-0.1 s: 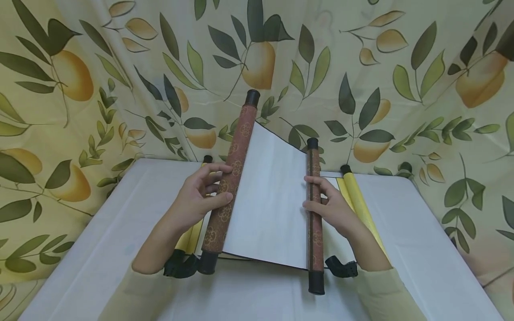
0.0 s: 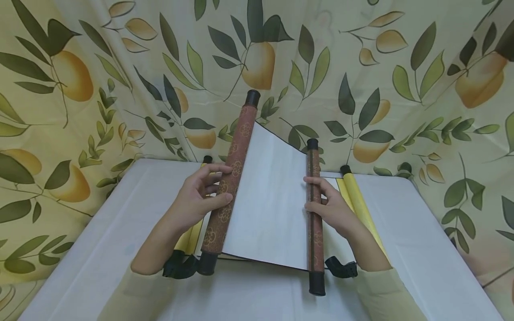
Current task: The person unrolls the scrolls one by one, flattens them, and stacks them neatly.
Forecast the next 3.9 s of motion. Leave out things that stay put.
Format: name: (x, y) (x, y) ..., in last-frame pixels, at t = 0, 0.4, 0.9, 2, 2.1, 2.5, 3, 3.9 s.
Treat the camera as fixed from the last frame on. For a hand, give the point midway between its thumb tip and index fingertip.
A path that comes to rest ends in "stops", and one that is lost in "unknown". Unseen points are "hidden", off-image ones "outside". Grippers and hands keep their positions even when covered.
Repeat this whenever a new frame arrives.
reddish-brown scroll with white paper: (271, 198) (269, 199) (269, 199) (268, 198) (268, 199) (269, 200) (268, 203) (268, 211)
left hand: (240, 183) (237, 183) (235, 184) (230, 183) (229, 184) (228, 187) (231, 195) (226, 209)
right hand: (313, 191) (315, 191) (317, 191) (319, 190) (320, 191) (325, 190) (329, 189) (333, 193)

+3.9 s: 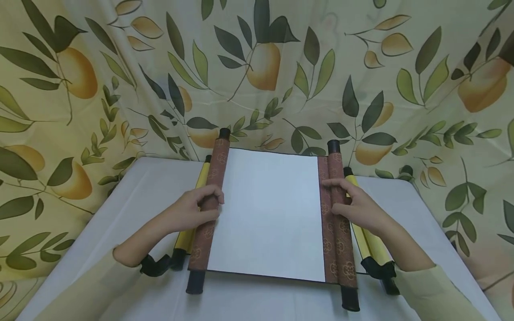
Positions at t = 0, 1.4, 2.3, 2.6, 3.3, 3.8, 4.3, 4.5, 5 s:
left hand: (229, 208) (221, 210) (221, 208) (218, 210) (216, 210) (212, 204) (210, 202) (209, 201) (206, 201)
right hand: (336, 195) (340, 198) (346, 199) (347, 198) stops

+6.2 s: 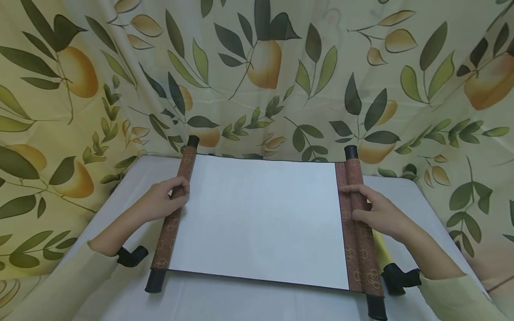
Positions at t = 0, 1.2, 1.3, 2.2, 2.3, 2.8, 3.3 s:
left hand: (197, 196) (191, 198) (189, 197) (186, 197) (184, 197) (183, 195) (189, 191)
right hand: (355, 201) (356, 202) (355, 202) (354, 203) (354, 203) (350, 203) (342, 200)

